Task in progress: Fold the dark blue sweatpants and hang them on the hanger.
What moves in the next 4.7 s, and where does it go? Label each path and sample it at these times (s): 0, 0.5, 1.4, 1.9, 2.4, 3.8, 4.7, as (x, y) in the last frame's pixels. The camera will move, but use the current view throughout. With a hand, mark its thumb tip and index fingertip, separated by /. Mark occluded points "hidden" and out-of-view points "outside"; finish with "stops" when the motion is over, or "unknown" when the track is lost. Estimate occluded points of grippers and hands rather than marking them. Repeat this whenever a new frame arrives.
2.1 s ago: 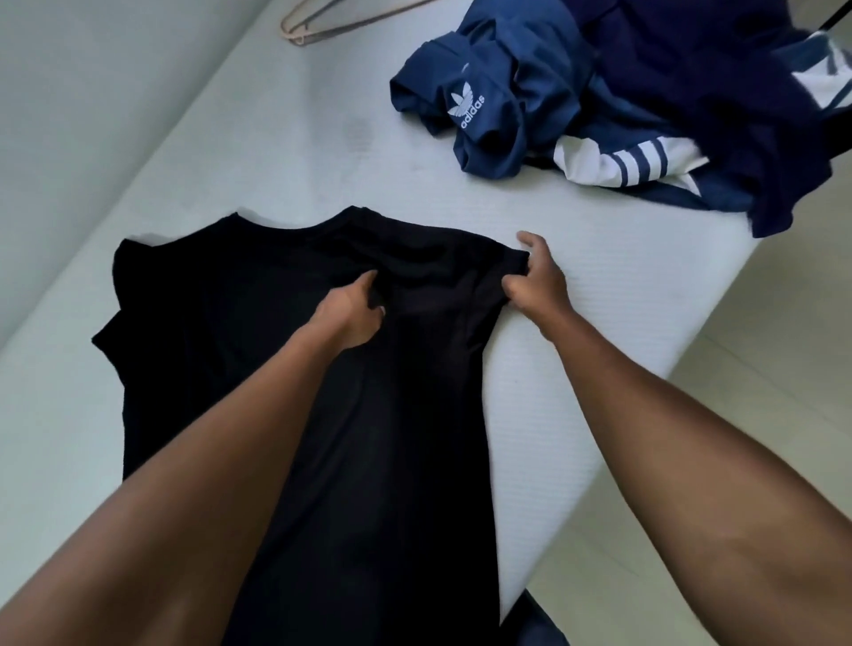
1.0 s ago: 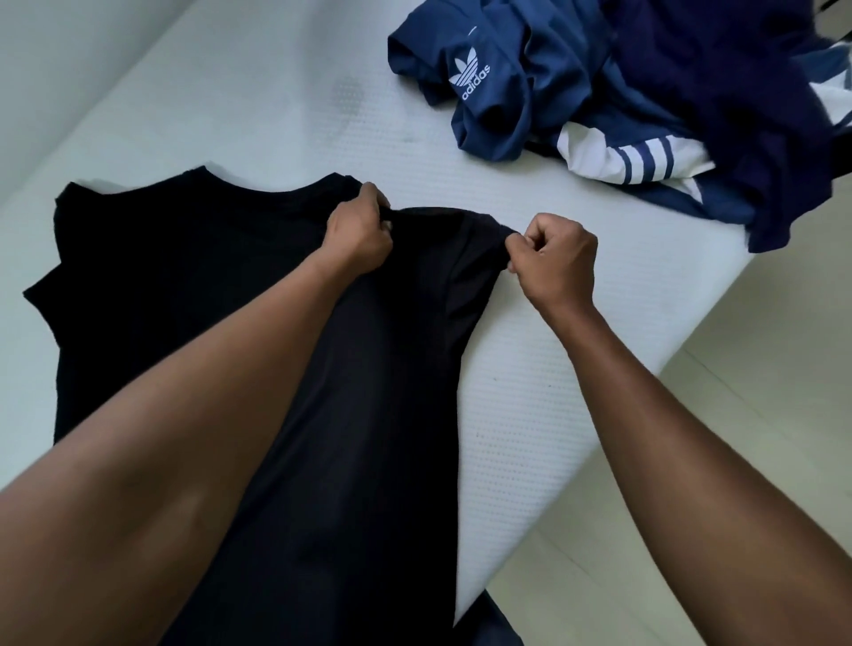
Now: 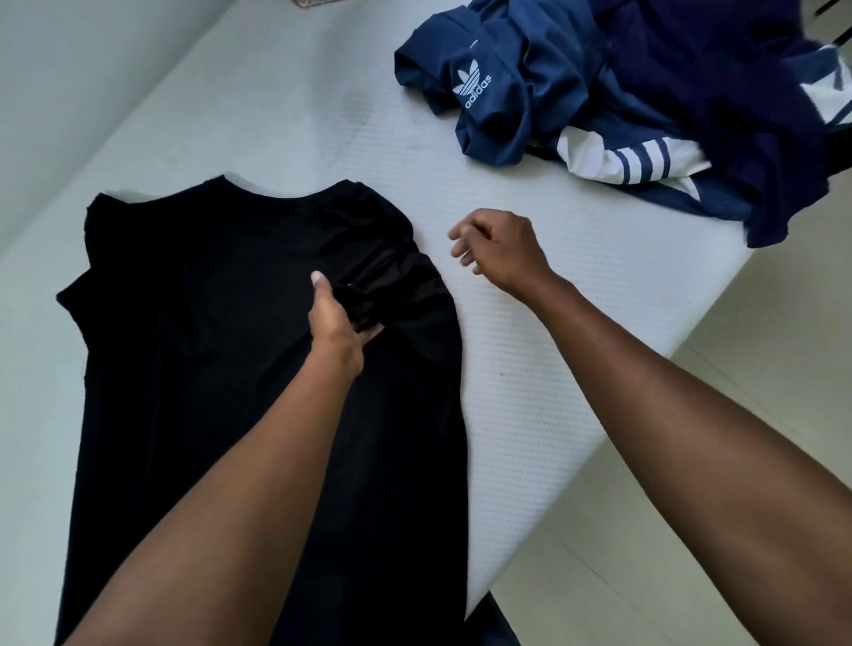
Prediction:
black T-shirt: (273, 413) (264, 400) (266, 426) (238, 450) (214, 460) (239, 405) (221, 416)
left hand: (322, 272)/(356, 283) (346, 322)/(354, 327) (368, 423)/(352, 415) (322, 404)/(310, 383) (266, 537)/(276, 540) (241, 280)/(230, 276) (315, 623)/(308, 627)
right hand: (467, 233)/(453, 241) (443, 292)/(459, 300) (445, 501)/(458, 494) outside outside (398, 218)/(390, 220) (378, 573)/(383, 561)

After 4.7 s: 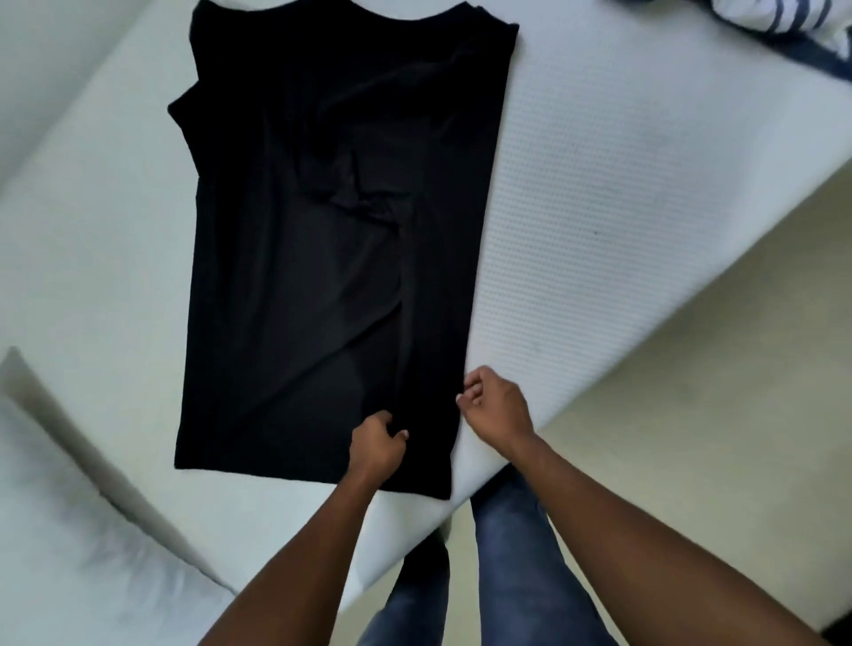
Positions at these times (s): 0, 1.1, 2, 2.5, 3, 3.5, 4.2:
black T-shirt: (333, 240) (322, 287) (349, 246) (335, 256) (340, 253) (335, 251) (338, 244)
left hand: (403, 432)/(397, 433) (343, 373)/(346, 383) (339, 140)/(309, 173) (279, 168)/(297, 174) (327, 185)/(316, 183) (303, 216)/(292, 204) (300, 147)/(268, 171)
right hand: (461, 397)/(466, 389) (479, 374)/(485, 358) (437, 46)/(467, 60) (453, 46)/(436, 36) (343, 91)/(330, 73) (285, 76)/(236, 75) (458, 51)/(458, 32)

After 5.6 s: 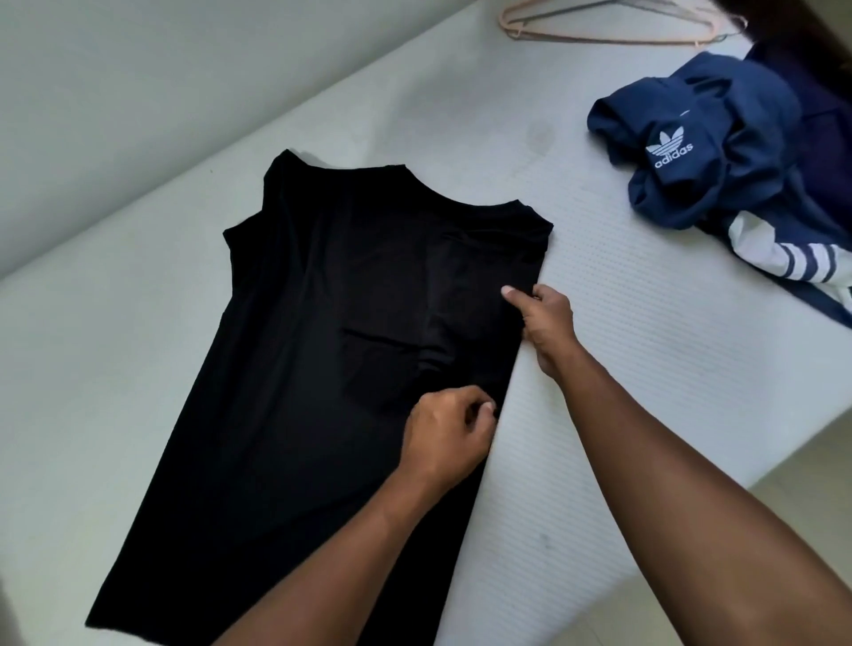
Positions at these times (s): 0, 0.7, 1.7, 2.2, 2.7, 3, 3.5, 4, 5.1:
black T-shirt: (339, 406) (339, 400) (352, 396) (344, 404) (335, 431) (329, 431) (345, 391) (352, 383) (332, 412)
left hand: (490, 404)/(494, 408) (426, 393)/(416, 387) (448, 367)/(424, 355) (382, 568)/(366, 565) outside (242, 578)/(232, 576) (246, 270)/(225, 268) (163, 238)/(156, 247) (207, 485)/(183, 469)
right hand: (506, 285)/(511, 301) (522, 306)/(531, 310) (506, 339)/(536, 326) (457, 490)/(478, 487) outside (425, 535)/(436, 515) (372, 295)/(383, 278) (388, 282)/(388, 277) (364, 259)/(371, 286)

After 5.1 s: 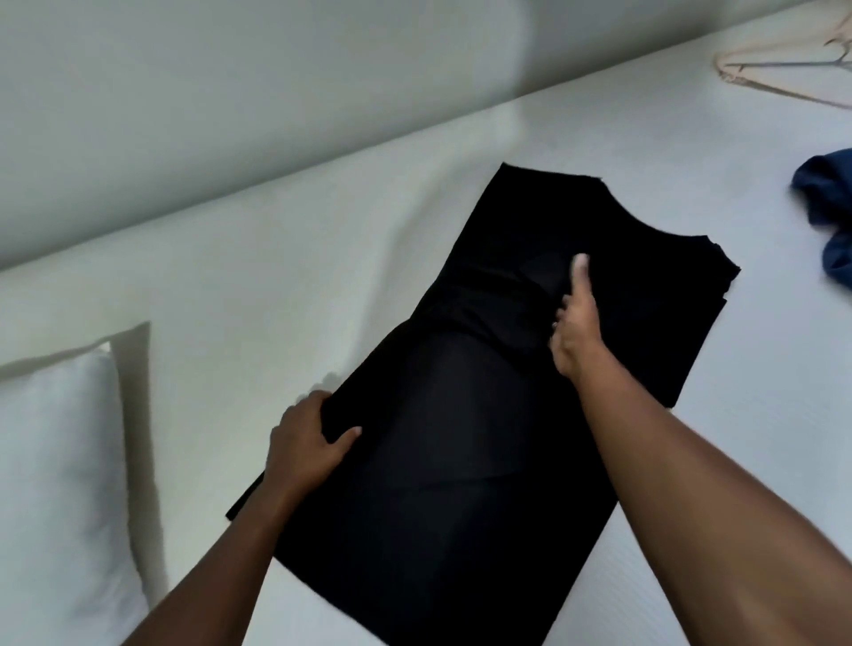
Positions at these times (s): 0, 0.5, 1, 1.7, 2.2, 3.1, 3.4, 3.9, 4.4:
black T-shirt: (486, 393) (527, 413) (541, 422) (530, 427) (549, 406) (555, 379) stops
left hand: (361, 429)/(337, 408) (368, 602)/(375, 574) (326, 561)/(302, 539) (406, 484)/(412, 483) (550, 383)/(554, 334) (519, 189)/(551, 175) (541, 180)/(540, 172) (554, 342)/(564, 367) (589, 370)/(589, 372)
right hand: (569, 255)/(542, 284) (644, 286)/(657, 281) (418, 547)/(432, 540) (586, 425)/(576, 432) (656, 305)/(657, 310) (691, 281)/(693, 320) (698, 309)/(703, 331) (687, 313)/(683, 340) (699, 301)/(704, 324)

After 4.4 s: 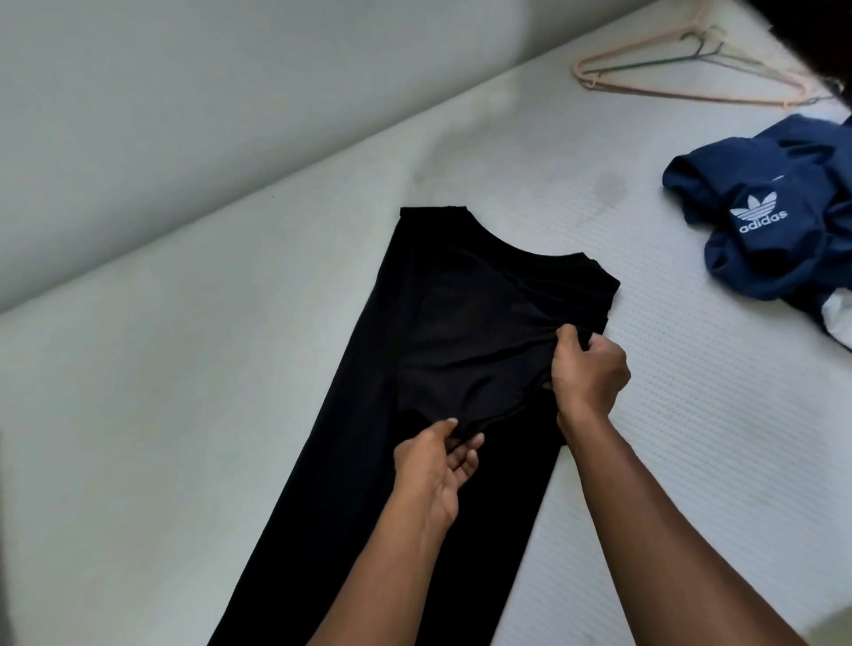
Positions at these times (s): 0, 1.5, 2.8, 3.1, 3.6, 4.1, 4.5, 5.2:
black T-shirt: (433, 433) (431, 447) (409, 478) (404, 487) (414, 465) (397, 512) stops
left hand: (462, 424)/(463, 426) (325, 458)/(305, 445) outside outside outside outside outside (660, 287)/(644, 221)
right hand: (569, 333)/(574, 358) (538, 363)/(543, 349) outside outside outside outside outside (815, 93)/(790, 92)

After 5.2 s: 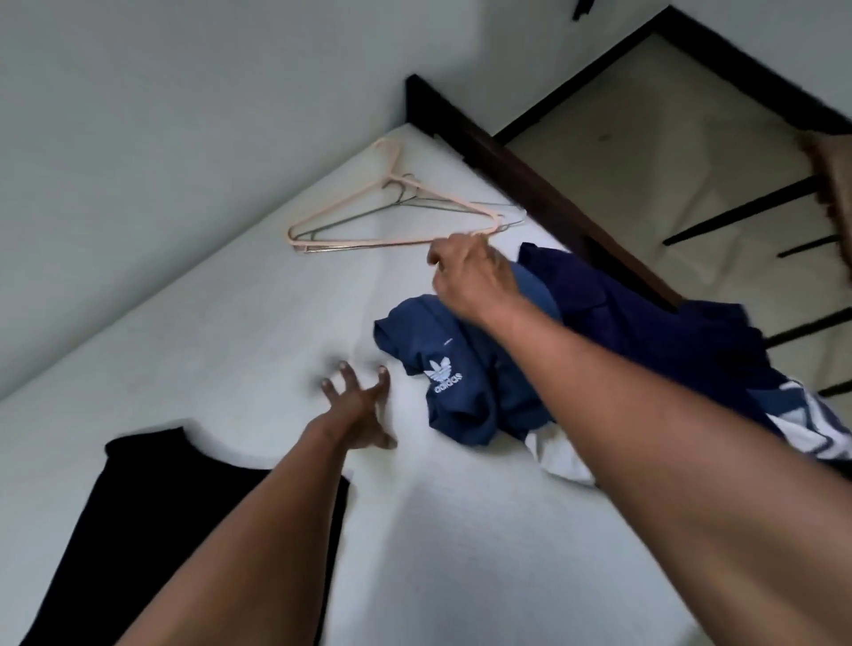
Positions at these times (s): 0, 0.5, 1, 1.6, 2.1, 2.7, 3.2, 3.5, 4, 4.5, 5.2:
black T-shirt: (153, 586) (153, 586) (153, 586) (153, 586) (153, 586) (153, 586) (153, 586) (153, 586) outside outside (253, 580)
peach plastic hanger: (395, 216) (402, 212) (356, 353) outside outside outside outside outside outside outside outside
left hand: (396, 444)/(382, 368) (391, 440)/(385, 367) (325, 462)/(340, 413) outside outside outside outside outside outside outside outside
right hand: (448, 265)/(438, 258) (448, 227)/(441, 226) (441, 438)/(425, 438) outside outside outside outside outside outside outside outside

